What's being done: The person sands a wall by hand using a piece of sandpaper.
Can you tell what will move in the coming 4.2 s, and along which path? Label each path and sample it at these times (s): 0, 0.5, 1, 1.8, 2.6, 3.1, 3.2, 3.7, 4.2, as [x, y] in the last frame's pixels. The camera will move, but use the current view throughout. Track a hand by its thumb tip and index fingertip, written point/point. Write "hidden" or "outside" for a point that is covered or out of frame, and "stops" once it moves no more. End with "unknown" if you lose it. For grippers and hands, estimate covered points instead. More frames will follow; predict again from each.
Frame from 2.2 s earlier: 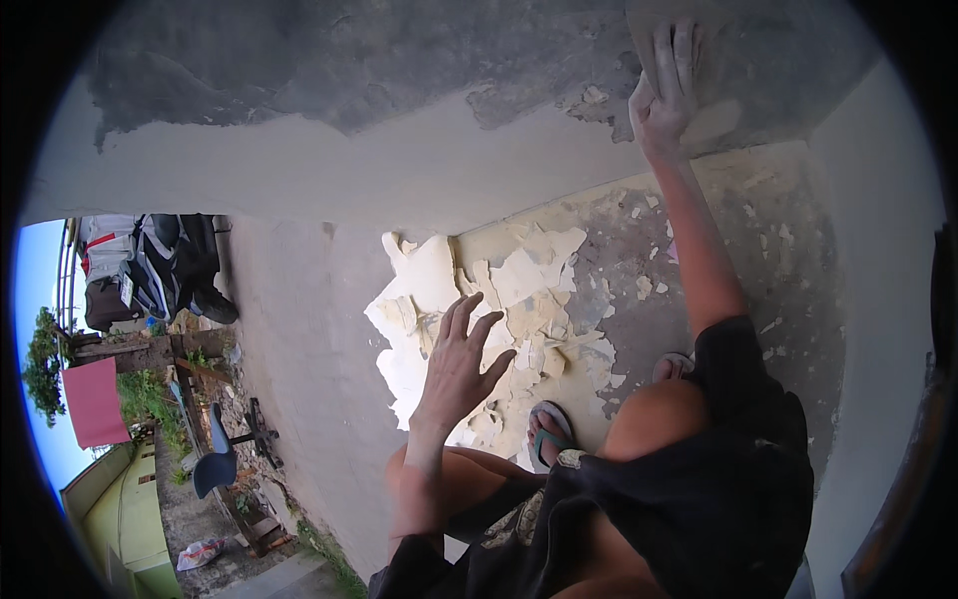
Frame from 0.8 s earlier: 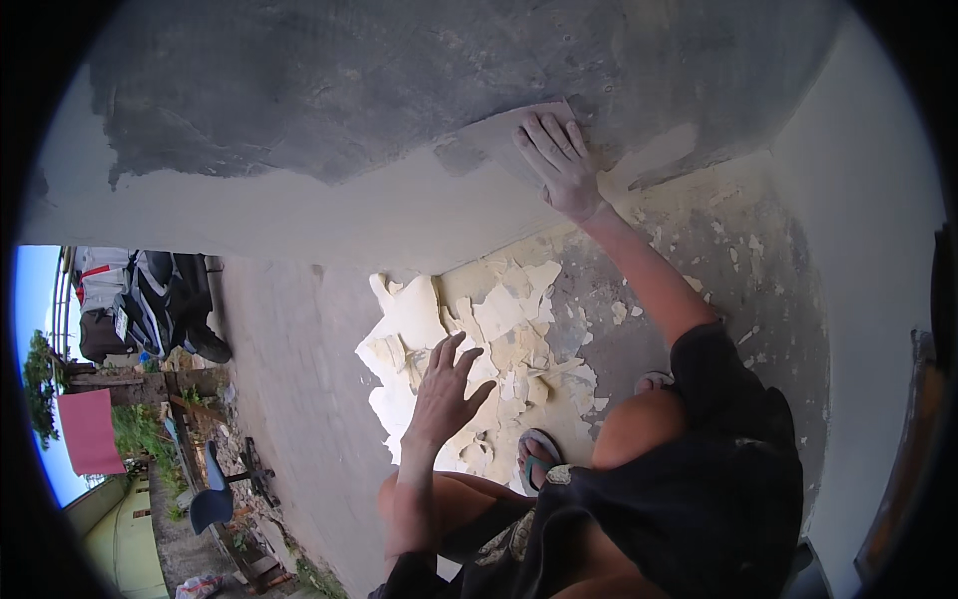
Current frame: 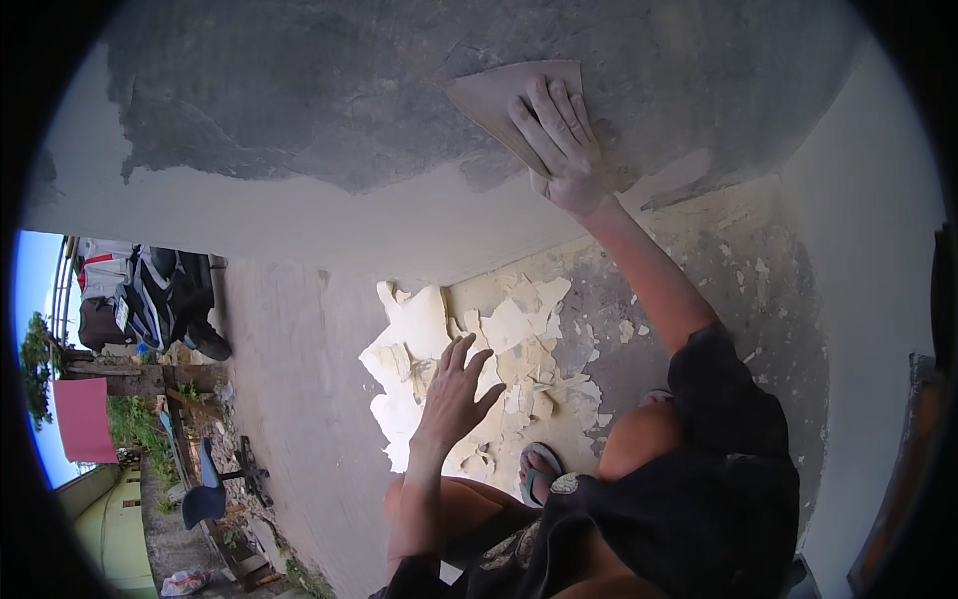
sheet of sandpaper: [524, 105] [509, 193] [571, 161] [676, 140] [650, 151] [670, 130] [764, 147] [711, 156] [768, 147]
right hand: [542, 147]/[522, 105] [527, 200]/[493, 187] [593, 168]/[590, 138] [634, 157]/[690, 127] [613, 169]/[667, 141] [641, 153]/[690, 127] [715, 132]/[738, 138] [673, 144]/[718, 154] [753, 127]/[774, 139]

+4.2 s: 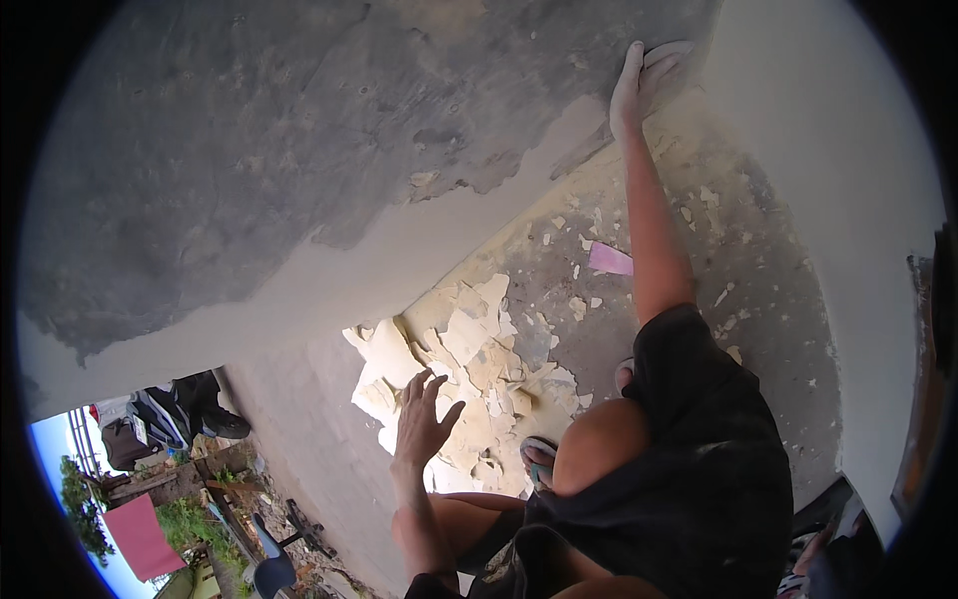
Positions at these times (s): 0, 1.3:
sheet of sandpaper: [665, 63] [582, 101]
right hand: [636, 48]/[672, 51] [557, 117]/[563, 84]

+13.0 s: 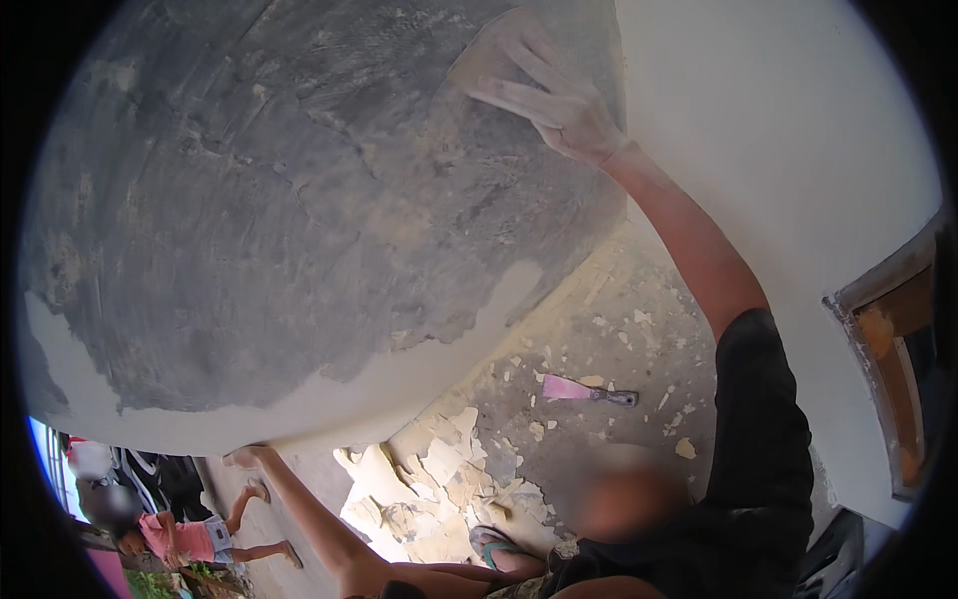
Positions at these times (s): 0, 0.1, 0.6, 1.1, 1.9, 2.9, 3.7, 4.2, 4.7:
sheet of sandpaper: [500, 60] [566, 30] [460, 157] [551, 30] [464, 109] [467, 124] [562, 7] [468, 112] [558, 1]
left hand: [219, 446]/[217, 420] [233, 440]/[233, 417] [216, 444]/[217, 421] [220, 438]/[222, 417] [218, 448]/[223, 426] [210, 443]/[206, 419] [232, 433]/[237, 427] [221, 438]/[224, 422] [229, 430]/[231, 417]
right hand: [519, 104]/[482, 88] [551, 68]/[530, 38] [488, 166]/[445, 186] [537, 62]/[515, 33] [495, 124]/[445, 133] [500, 130]/[450, 146] [532, 42]/[488, 25] [501, 129]/[451, 135] [519, 45]/[494, 4]

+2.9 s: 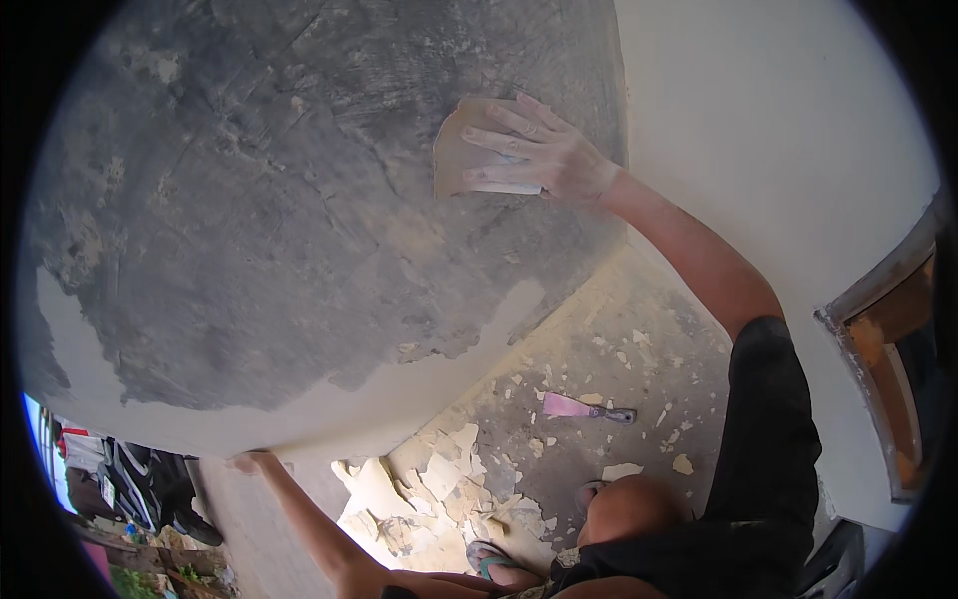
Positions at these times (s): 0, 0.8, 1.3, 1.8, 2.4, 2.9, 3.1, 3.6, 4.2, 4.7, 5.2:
sheet of sandpaper: [488, 147] [577, 38] [489, 136] [573, 32] [508, 38] [427, 51] [490, 9] [414, 102] outside [267, 244] [308, 269]
left hand: [218, 442]/[216, 418] [241, 433]/[247, 428] [230, 437]/[234, 423] [239, 430]/[241, 418] [238, 430]/[245, 421] [234, 431]/[241, 419] [234, 430]/[241, 417] [231, 434]/[237, 420] [237, 442]/[243, 426] [171, 479]/[174, 466] [339, 301]/[331, 257]
right hand: [519, 153]/[472, 167] [549, 70]/[509, 54] [519, 152]/[474, 156] [538, 73]/[515, 34] [459, 115]/[483, 23] [427, 90]/outside [450, 143]/[434, 48] [427, 177]/[417, 71] [417, 30]/outside [316, 320]/[253, 283] [405, 324]/[358, 311]

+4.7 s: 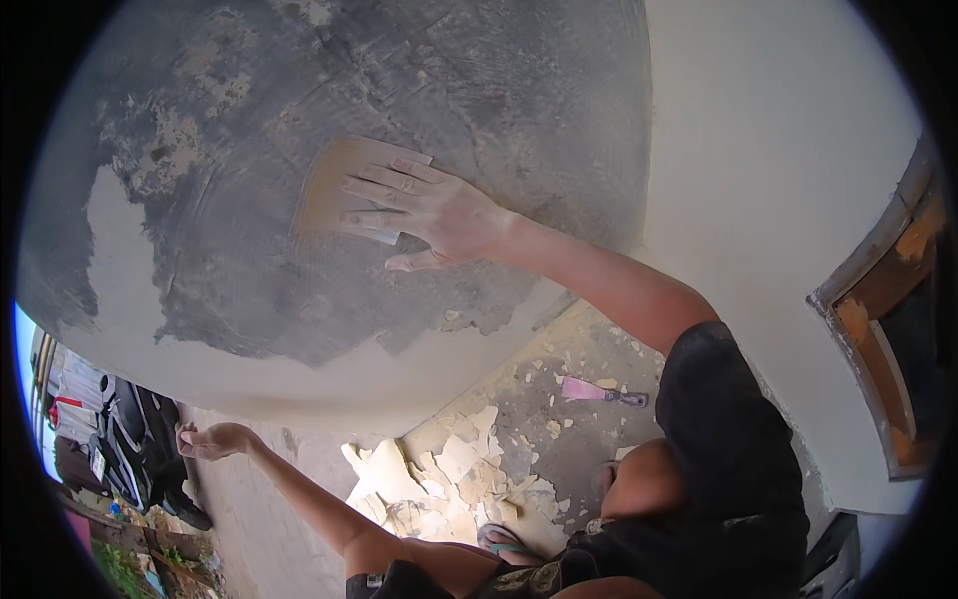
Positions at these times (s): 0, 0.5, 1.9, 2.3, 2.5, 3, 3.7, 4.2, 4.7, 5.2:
sheet of sandpaper: [359, 190] [384, 224] [348, 74] [373, 98] [485, 232] [488, 236] [419, 148] [436, 156] [466, 129] [517, 165]
left hand: [183, 435]/[187, 422] [407, 258]/[410, 216] [437, 127]/[412, 66] [443, 146]/[416, 86] [493, 260]/[507, 227] [498, 263]/[522, 241] [477, 178]/[481, 137] [487, 203]/[489, 157] [512, 176]/[511, 127] [547, 208]/[543, 162]
right hand: [390, 269]/[343, 222] [466, 285]/[428, 267] [626, 436]/[618, 429] [625, 435]/[617, 428] [612, 435]/[604, 426] [609, 434]/[601, 429] [611, 438]/[603, 433] [611, 435]/[602, 431] [609, 431]/[601, 426] [600, 434]/[591, 429]

